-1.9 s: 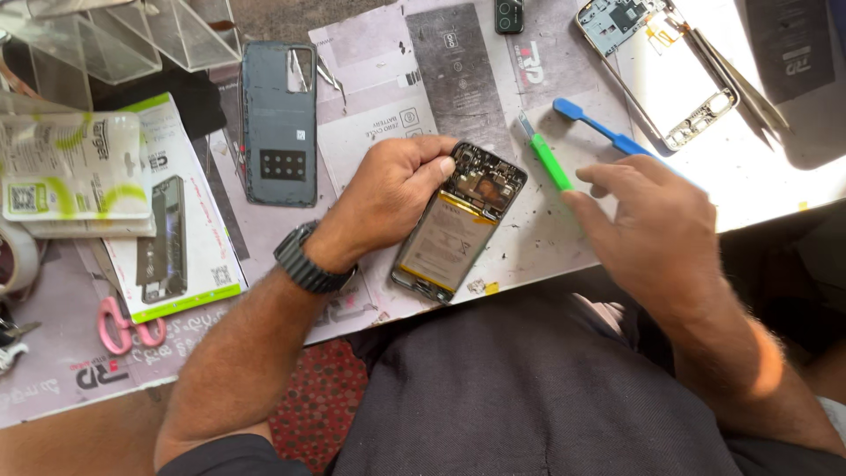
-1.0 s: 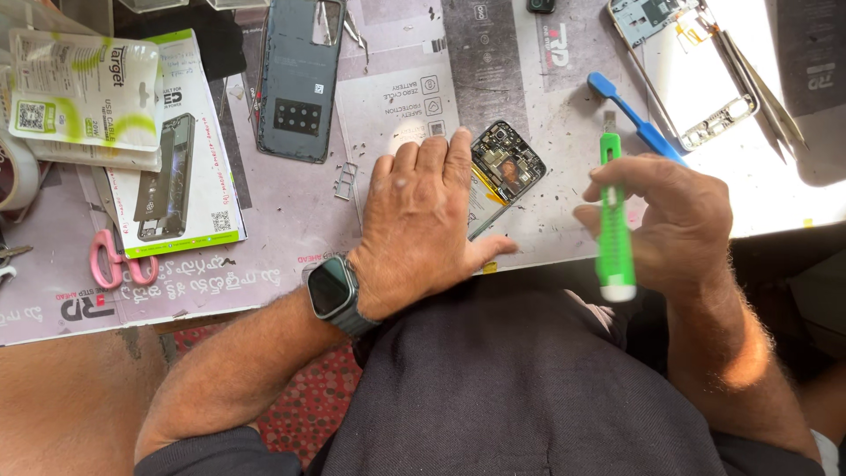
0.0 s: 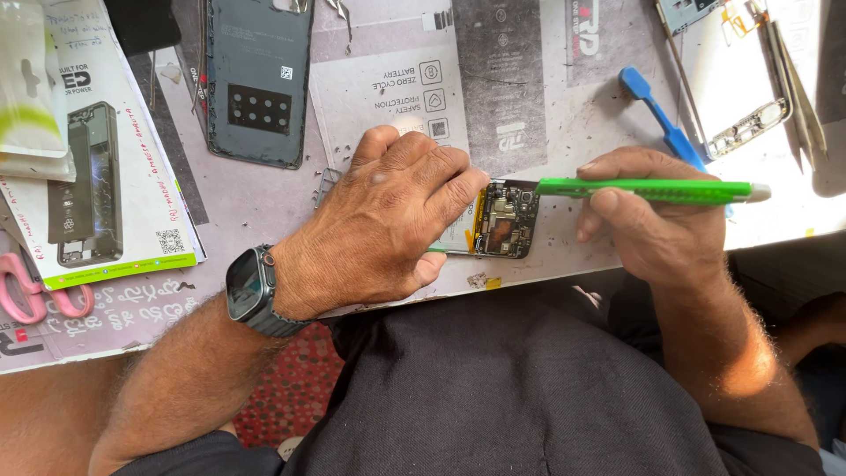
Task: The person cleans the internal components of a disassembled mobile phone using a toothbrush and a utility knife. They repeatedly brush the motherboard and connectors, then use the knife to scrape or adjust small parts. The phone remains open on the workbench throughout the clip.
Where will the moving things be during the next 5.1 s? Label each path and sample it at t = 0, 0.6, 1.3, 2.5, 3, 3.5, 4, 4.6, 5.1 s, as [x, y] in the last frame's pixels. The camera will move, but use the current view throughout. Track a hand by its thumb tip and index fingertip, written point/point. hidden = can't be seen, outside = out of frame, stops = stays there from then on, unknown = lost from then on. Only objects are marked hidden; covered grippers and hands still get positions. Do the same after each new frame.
opened phone with exposed battery and motherboard: [463, 221] [462, 222] [463, 222] [466, 221] [463, 224] [481, 229] stops
green utility knife: [634, 190] [627, 184] [628, 167] [625, 164] [621, 237] [592, 163] stops
blue toothbrush: [677, 140] [677, 140] [677, 140] [677, 140] [677, 140] [677, 140] [691, 129] outside outside
left hand: [438, 260]/[479, 176] [436, 260]/[478, 181] [435, 255]/[473, 185] [435, 255]/[475, 183] [434, 255]/[474, 183] [479, 212]/[487, 168] [520, 204]/[530, 162] outside outside
right hand: [604, 194]/[592, 176] [598, 194]/[585, 172] [598, 182]/[581, 165] [592, 177]/[579, 166] [582, 203]/[580, 191] [639, 163]/[636, 154] [689, 142]/[706, 143] outside outside

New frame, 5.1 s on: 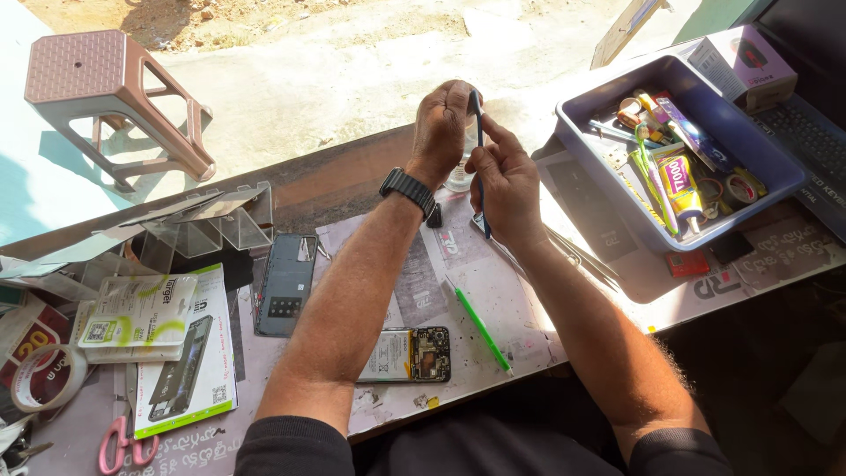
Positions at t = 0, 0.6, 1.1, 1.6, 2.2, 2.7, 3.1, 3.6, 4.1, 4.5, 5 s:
blue toothbrush: [481, 161] [508, 348] [485, 365] [450, 347] [468, 366] [461, 328] [425, 309] [417, 303] [421, 302] [438, 302] [439, 332]
tiny black phone component: hidden hidden hidden hidden hidden [399, 309] [396, 299] [388, 294] [386, 292] [388, 294] [388, 300]
left hand: [460, 84]/[479, 111] [391, 295]/[389, 288] [405, 342]/[399, 332] [403, 315]/[399, 315] [399, 312]/[405, 303] [394, 313]/[400, 304] [388, 303]/[395, 296] [379, 297]/[384, 290] [376, 297]/[381, 289] [382, 301]/[385, 295] [385, 304]/[389, 301]
right hand: [479, 155]/[480, 123] [520, 333]/[492, 314] [492, 350]/[460, 340] [455, 364]/[444, 325] [472, 351]/[444, 331] [463, 341]/[457, 309] [438, 333]/[424, 299] [433, 329]/[418, 294] [436, 327]/[420, 291] [448, 324]/[430, 296] [469, 346]/[449, 331]

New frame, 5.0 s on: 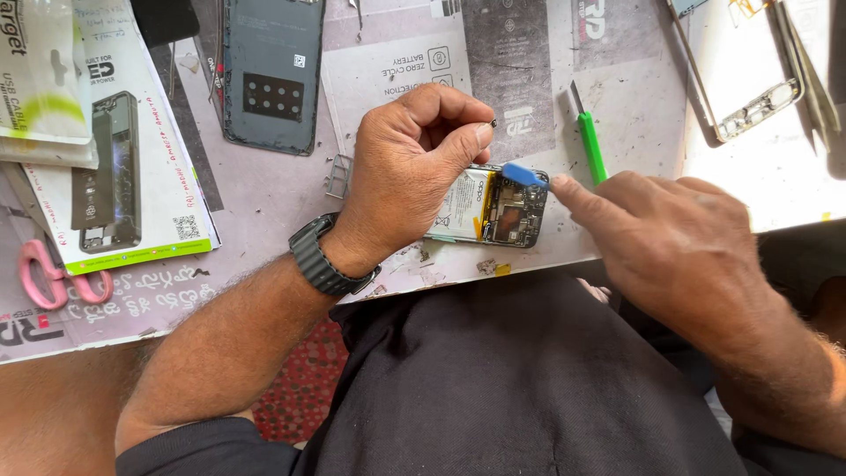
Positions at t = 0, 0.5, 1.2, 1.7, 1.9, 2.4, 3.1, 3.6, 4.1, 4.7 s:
blue toothbrush: [550, 185] [543, 185] [604, 148] [595, 109] [593, 116] [573, 110] [577, 116] [574, 116] [580, 114] [570, 115]
right hand: [590, 213]/[564, 185] [585, 207]/[559, 184] [594, 160]/[561, 155] [578, 127]/[557, 132] [586, 134]/[562, 140] [571, 137]/[545, 137] [572, 136]/[545, 140] [574, 140]/[548, 140] [565, 132]/[546, 137] [566, 132]/[541, 138]

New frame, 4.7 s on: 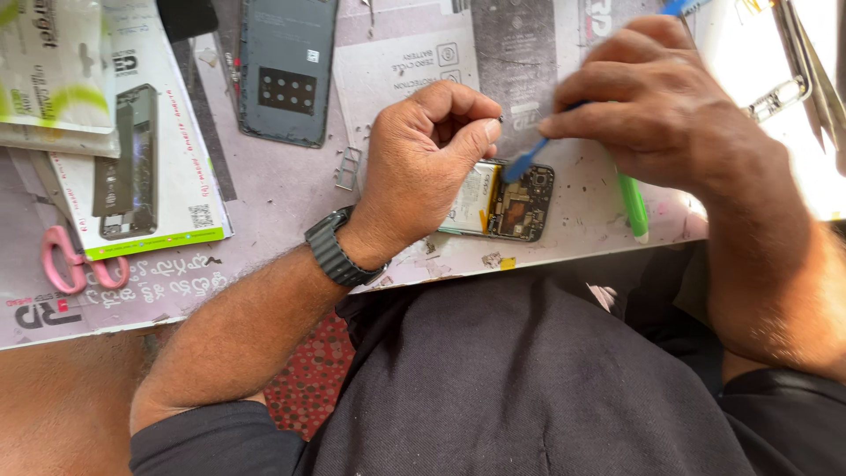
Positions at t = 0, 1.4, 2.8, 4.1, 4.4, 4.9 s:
blue toothbrush: [576, 107] [588, 103] [566, 113] [567, 117] [569, 119] [609, 120]
right hand: [573, 124]/[548, 130] [572, 116]/[553, 122] [573, 119]/[548, 132] [579, 121]/[553, 127] [578, 124]/[550, 132] [598, 116]/[581, 126]

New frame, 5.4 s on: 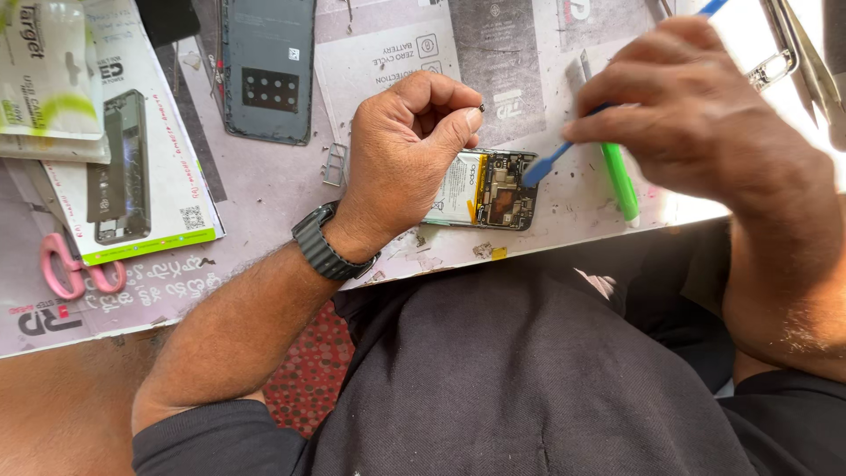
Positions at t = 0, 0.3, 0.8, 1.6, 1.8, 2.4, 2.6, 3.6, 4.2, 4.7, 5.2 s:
blue toothbrush: [601, 110] [602, 118] [566, 102] [559, 107] [558, 101] [563, 108] [565, 110] [559, 117] [577, 115] [564, 105] [590, 97]
right hand: [591, 117]/[570, 132] [597, 124]/[578, 140] [577, 111]/[557, 118] [557, 110]/[535, 124] [553, 105]/[535, 122] [558, 114]/[547, 123] [559, 115]/[542, 126] [552, 124]/[534, 133] [562, 128]/[552, 135] [561, 109]/[541, 122] [575, 105]/[558, 113]

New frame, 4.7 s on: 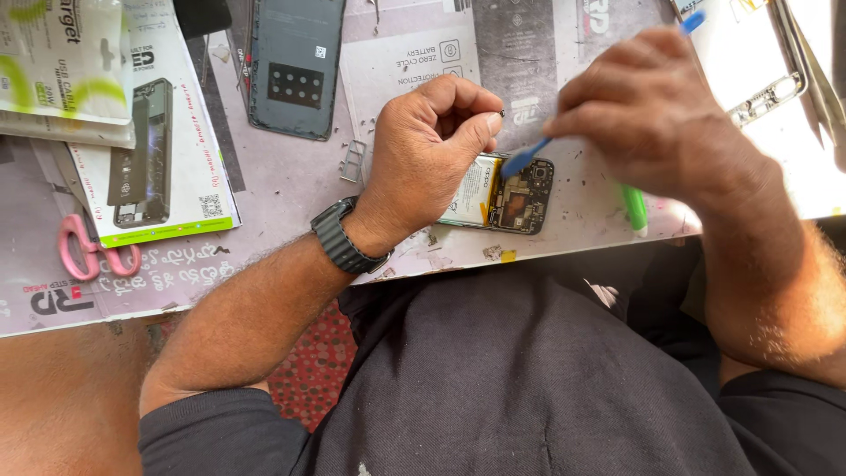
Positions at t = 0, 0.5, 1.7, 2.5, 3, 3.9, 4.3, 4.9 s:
blue toothbrush: [582, 114] [607, 106] [597, 75] [587, 83] [575, 93] [561, 77] [558, 73] [561, 82]
tiny black phone component: [502, 114] [500, 113] [499, 108] [498, 99] [495, 101] [494, 75] stops
left hand: [495, 119]/[500, 115] [494, 119]/[500, 115] [488, 110]/[497, 103] [478, 100]/[488, 90] [478, 104]/[486, 91] [483, 92]/[484, 79] [483, 88]/[484, 77] [481, 84]/[484, 72]
right hand: [578, 118]/[559, 129] [592, 114]/[575, 121] [587, 88]/[585, 85] [573, 97]/[576, 83] [577, 101]/[578, 84] [569, 103]/[566, 81] [571, 101]/[569, 79] [578, 102]/[574, 81]

